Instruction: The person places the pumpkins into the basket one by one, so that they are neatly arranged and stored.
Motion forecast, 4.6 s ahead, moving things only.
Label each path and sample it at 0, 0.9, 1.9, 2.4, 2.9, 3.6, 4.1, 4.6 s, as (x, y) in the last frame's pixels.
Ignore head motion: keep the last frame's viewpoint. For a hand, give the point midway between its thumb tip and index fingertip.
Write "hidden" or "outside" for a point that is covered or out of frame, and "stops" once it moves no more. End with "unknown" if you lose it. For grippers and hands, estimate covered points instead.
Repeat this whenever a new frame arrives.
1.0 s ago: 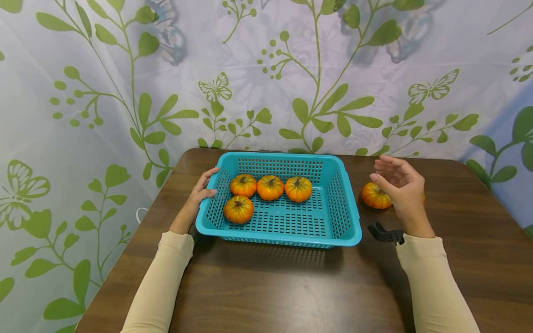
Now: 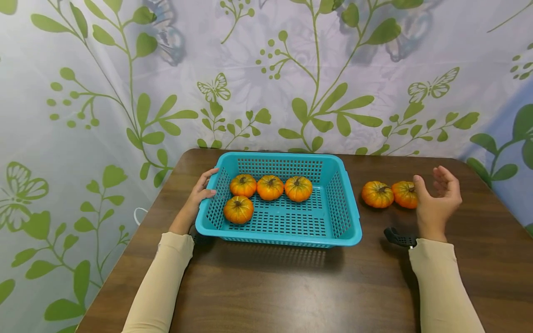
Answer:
small orange pumpkin: (406, 194) (406, 194) (408, 194) (409, 194) (414, 189) (413, 177) (405, 170) (395, 166)
right hand: (433, 169) (424, 185) (418, 191) (420, 191) (425, 187) (423, 176) (416, 169) (407, 165)

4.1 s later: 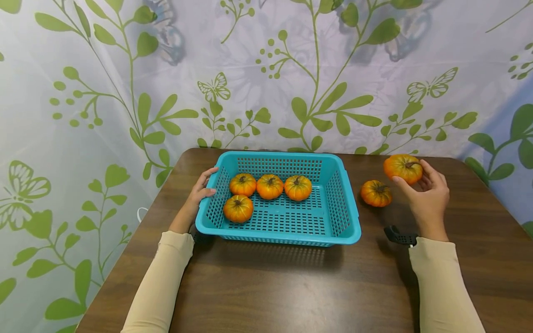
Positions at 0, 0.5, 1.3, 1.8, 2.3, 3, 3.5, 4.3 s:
small orange pumpkin: (403, 169) (393, 165) (370, 166) (358, 172) (341, 177) (314, 191) (298, 202) (284, 205)
right hand: (414, 168) (406, 164) (382, 165) (367, 170) (350, 177) (323, 191) (304, 199) (290, 202)

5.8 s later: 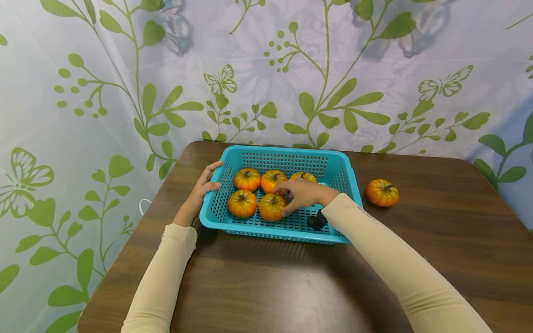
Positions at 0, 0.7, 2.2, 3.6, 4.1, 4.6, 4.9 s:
right hand: (280, 204) (279, 202) (297, 176) (363, 166) (388, 165) (409, 167) (407, 173)

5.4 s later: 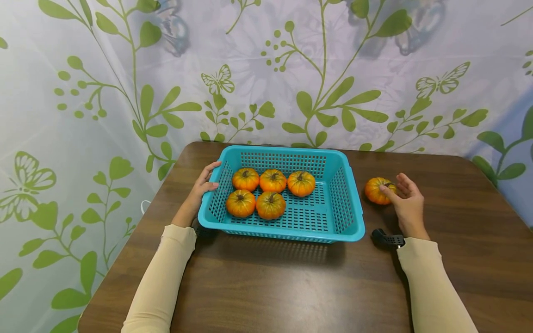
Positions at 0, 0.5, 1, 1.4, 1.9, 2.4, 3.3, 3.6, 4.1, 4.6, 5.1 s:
small orange pumpkin: (380, 191) (381, 190) (381, 191) (381, 190) (384, 188) (385, 182) (380, 170) (373, 170) (360, 176) (348, 183) (338, 190)
right hand: (396, 179) (389, 186) (389, 189) (390, 188) (392, 187) (395, 181) (390, 170) (384, 170) (371, 176) (357, 183) (345, 190)

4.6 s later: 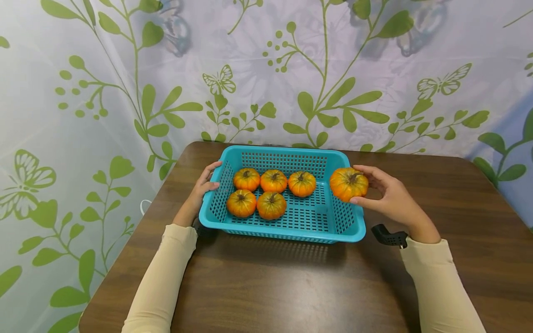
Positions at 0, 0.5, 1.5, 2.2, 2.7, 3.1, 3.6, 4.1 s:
small orange pumpkin: (349, 184) (339, 190) (323, 203) (317, 209) (311, 210) (306, 209) (302, 208) (302, 208)
right hand: (358, 184) (346, 191) (327, 202) (321, 210) (320, 208) (319, 207) (326, 210) (324, 204)

